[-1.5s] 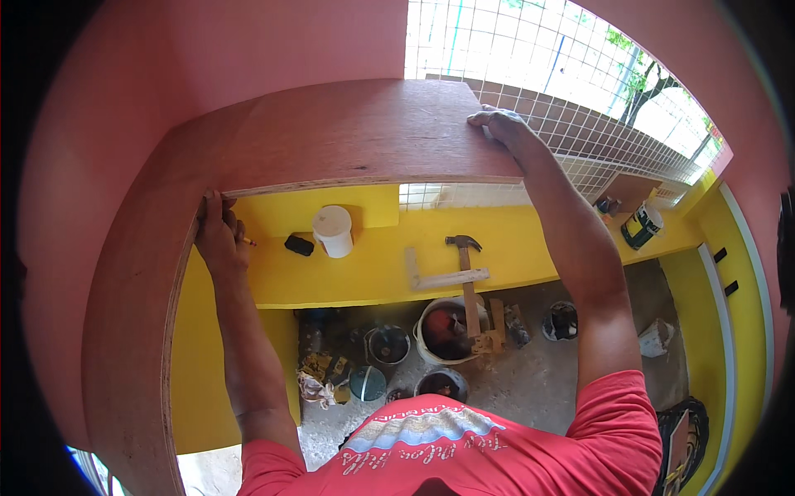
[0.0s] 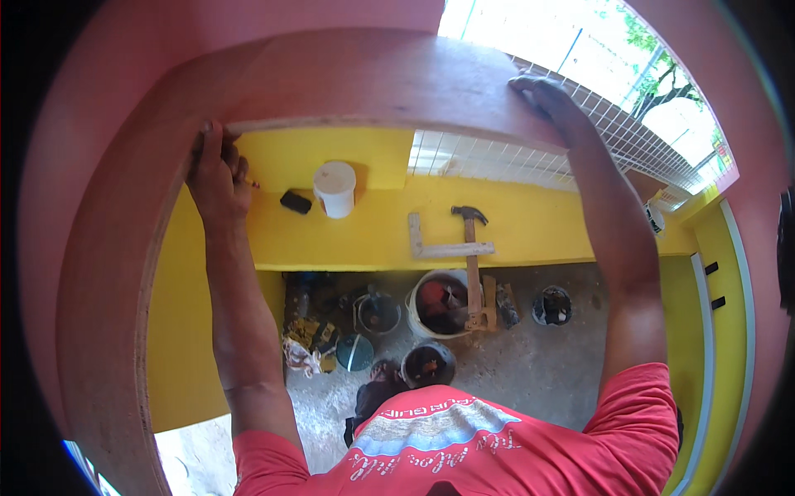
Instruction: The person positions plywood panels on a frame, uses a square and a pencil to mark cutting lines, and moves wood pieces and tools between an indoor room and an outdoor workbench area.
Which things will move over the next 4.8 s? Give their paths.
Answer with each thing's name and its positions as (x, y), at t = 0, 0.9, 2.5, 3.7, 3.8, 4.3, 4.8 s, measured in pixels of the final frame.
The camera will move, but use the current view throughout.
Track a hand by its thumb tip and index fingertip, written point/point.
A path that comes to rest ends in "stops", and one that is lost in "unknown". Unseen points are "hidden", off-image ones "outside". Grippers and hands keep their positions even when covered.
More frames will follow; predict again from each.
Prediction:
reddish-brown plywood panel: (379, 74) (473, 118) (411, 86) (393, 81) (398, 85) (481, 305) (477, 386)
pencil: (250, 182) (234, 172) (249, 180) (257, 176) (263, 179) (361, 396) (431, 489)
left hand: (218, 123)/(219, 131) (197, 118)/(203, 112) (201, 125)/(206, 133) (220, 122)/(222, 142) (230, 129)/(227, 147) (375, 376)/(373, 373) (420, 471)/(415, 469)
right hand: (526, 85)/(514, 83) (509, 107)/(500, 82) (517, 84)/(510, 77) (499, 85)/(510, 77) (506, 91)/(520, 80) (563, 304)/(560, 298) (539, 346)/(537, 340)

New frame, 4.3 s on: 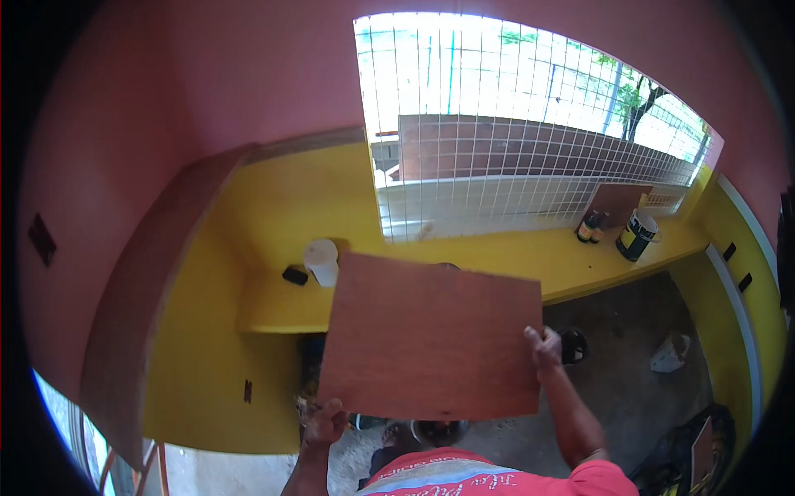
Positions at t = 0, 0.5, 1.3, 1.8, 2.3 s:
reddish-brown plywood panel: (432, 340) (448, 421) outside outside outside
pencil: (314, 407) outside outside outside outside
left hand: (340, 403)/(338, 400) outside outside outside outside
right hand: (526, 331)/(526, 327) (520, 380)/(521, 375) (469, 452)/(471, 446) (465, 482)/(471, 474) (479, 481)/(482, 477)

